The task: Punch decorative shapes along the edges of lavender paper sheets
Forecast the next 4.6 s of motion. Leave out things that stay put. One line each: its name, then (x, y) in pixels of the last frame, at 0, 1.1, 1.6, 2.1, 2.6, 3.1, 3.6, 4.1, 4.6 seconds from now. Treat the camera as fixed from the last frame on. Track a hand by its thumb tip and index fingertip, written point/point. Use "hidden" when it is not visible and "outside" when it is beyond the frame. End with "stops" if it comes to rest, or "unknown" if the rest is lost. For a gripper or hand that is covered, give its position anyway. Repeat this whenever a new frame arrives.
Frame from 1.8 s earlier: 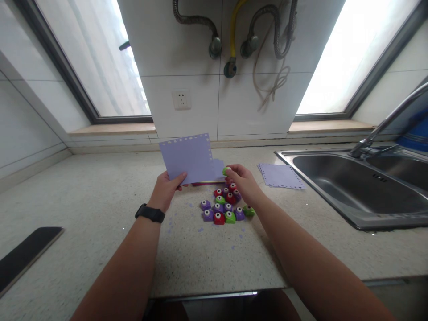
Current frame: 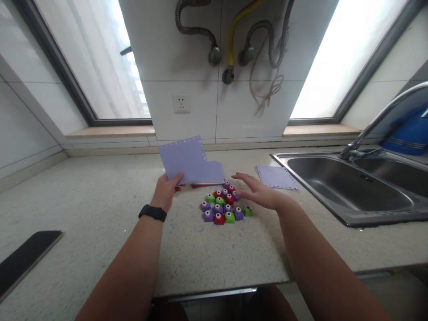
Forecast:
lavender paper sheet: (184, 160) (183, 161) (183, 161) (172, 155) (181, 157) (185, 159) (186, 159) (189, 161) (191, 162)
green craft punch: (211, 198) (190, 198) stops
purple craft punch: (227, 185) (210, 191) (210, 190) (210, 190) (210, 190) (220, 188) (224, 181) (225, 174) (224, 175)
red craft punch: (231, 190) (217, 199) (214, 196) stops
cluster of colorful craft punches: (224, 208) (200, 212) stops
left hand: (184, 174)/(182, 173) (184, 174)/(181, 172) (185, 174)/(182, 172) (176, 169)/(173, 170) (181, 170)/(179, 171) (182, 171)/(182, 173) (183, 171)/(182, 174) (188, 174)/(185, 175) (190, 176)/(186, 174)
right hand: (237, 195)/(232, 177) (208, 211)/(208, 188) (223, 176)/(218, 176) (229, 176)/(225, 173) (212, 189)/(208, 188) (220, 188)/(218, 186) (221, 184)/(222, 181) (231, 171)/(229, 171) (228, 176)/(226, 173)

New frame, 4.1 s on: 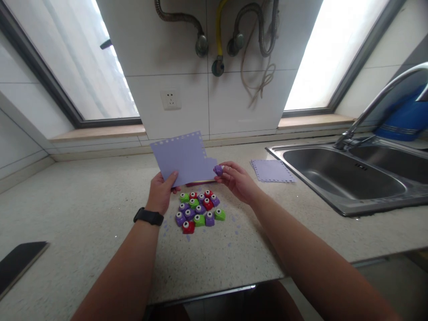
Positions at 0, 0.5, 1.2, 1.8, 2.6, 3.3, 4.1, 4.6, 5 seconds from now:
lavender paper sheet: (179, 160) (182, 160) (183, 161) (184, 163) stops
purple craft punch: (218, 170) (217, 172) (218, 173) (217, 178) (215, 182) stops
right hand: (223, 168)/(222, 167) (220, 173)/(219, 170) (220, 173)/(219, 171) (217, 180)/(216, 174) (214, 187)/(213, 179) stops

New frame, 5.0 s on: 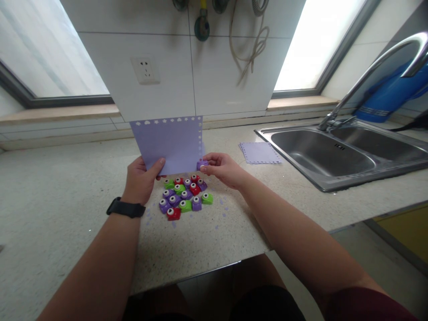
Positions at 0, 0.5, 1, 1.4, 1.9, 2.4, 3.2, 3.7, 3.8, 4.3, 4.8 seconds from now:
lavender paper sheet: (169, 146) (169, 146) (170, 146) (170, 146) (170, 146) (171, 146) (171, 146) (161, 156) (159, 174) (163, 190) (163, 187)
purple craft punch: (203, 165) (203, 165) (204, 167) (205, 166) (205, 166) (206, 166) (208, 167) (208, 172) stops
left hand: (166, 160)/(162, 156) (166, 160)/(162, 157) (166, 161)/(163, 157) (167, 160)/(163, 156) (167, 161)/(163, 156) (168, 161)/(164, 157) (168, 163)/(165, 158) (168, 166)/(165, 161) (168, 170)/(167, 163) (169, 179)/(169, 168) (169, 182)/(169, 168)
right hand: (200, 170)/(201, 163) (200, 170)/(201, 163) (200, 173)/(204, 163) (200, 173)/(204, 164) (201, 173)/(204, 164) (201, 173)/(206, 164) (202, 175)/(210, 164) (203, 183)/(208, 173) (203, 186)/(209, 176) (205, 187)/(210, 180) (205, 184)/(207, 175)

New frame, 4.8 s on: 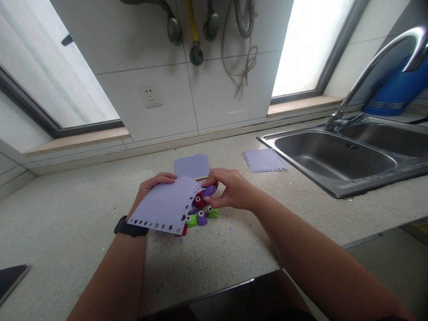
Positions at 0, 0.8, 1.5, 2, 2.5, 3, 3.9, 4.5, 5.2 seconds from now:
lavender paper sheet: (167, 204) (169, 159) (164, 159) (169, 159) (176, 161) (177, 161) (176, 161) (179, 164) (188, 166)
purple craft punch: (209, 190) (215, 170) (212, 185) (213, 188) stops
left hand: (173, 199)/(172, 184) (168, 179)/(166, 171) (168, 177)/(166, 174) (172, 177)/(169, 169) (177, 179)/(176, 171) (177, 179)/(176, 170) (181, 180)/(175, 166) (183, 181)/(175, 166) (179, 181)/(179, 172)
right hand: (207, 199)/(209, 190) (211, 172)/(212, 168) (209, 188)/(211, 186) (210, 184)/(215, 189) (213, 171)/(212, 174) (207, 177)/(207, 176) (204, 173)/(201, 175) (208, 168)/(208, 173) (214, 161)/(215, 166)

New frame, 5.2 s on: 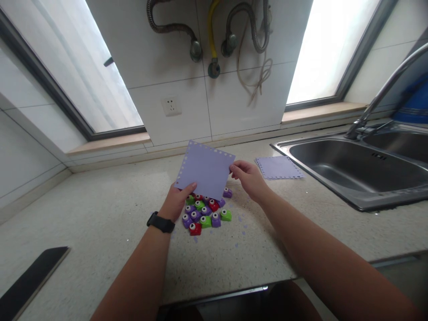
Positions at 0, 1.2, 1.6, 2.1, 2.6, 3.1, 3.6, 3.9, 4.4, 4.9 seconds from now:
lavender paper sheet: (205, 170) (207, 183) (207, 183) (187, 169) (187, 171) (193, 173) (195, 175) (194, 176) (191, 174) (190, 173)
purple craft punch: (227, 193) (227, 193) (227, 193) (227, 193) (227, 192) (230, 184) (229, 183) (229, 183) hidden hidden
left hand: (196, 183)/(196, 175) (199, 188)/(200, 184) (200, 188)/(202, 183) (185, 178)/(183, 170) (185, 178)/(183, 170) (189, 180)/(188, 174) (190, 180)/(190, 175) (190, 180)/(189, 175) (188, 179)/(187, 173) (186, 177)/(185, 171)
right hand: (230, 166)/(229, 171) (228, 168)/(227, 173) (229, 166)/(228, 173) (229, 170)/(228, 168) (227, 195)/(223, 190) (228, 187)/(227, 182) (227, 184)/(226, 179) (226, 184)/(224, 182) (223, 195)/(223, 197) (224, 195)/(210, 195)

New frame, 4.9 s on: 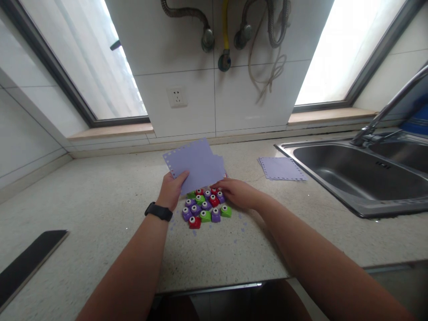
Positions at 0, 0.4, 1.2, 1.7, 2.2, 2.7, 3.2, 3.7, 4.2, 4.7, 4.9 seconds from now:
lavender paper sheet: (193, 167) (194, 167) (196, 168) (206, 178) (206, 181) (206, 184) stops
red craft punch: (215, 191) (224, 190) (229, 178) (239, 160) (239, 161) (235, 166) stops
left hand: (189, 171)/(188, 165) (190, 171)/(189, 166) (191, 172)/(190, 166) (201, 181)/(199, 176) (202, 184)/(200, 178) (203, 185)/(199, 181) stops
right hand: (225, 192)/(211, 190) (227, 195)/(222, 191) (227, 181)/(227, 178) (244, 157)/(242, 154) (239, 164)/(239, 154) (234, 173)/(233, 162) stops

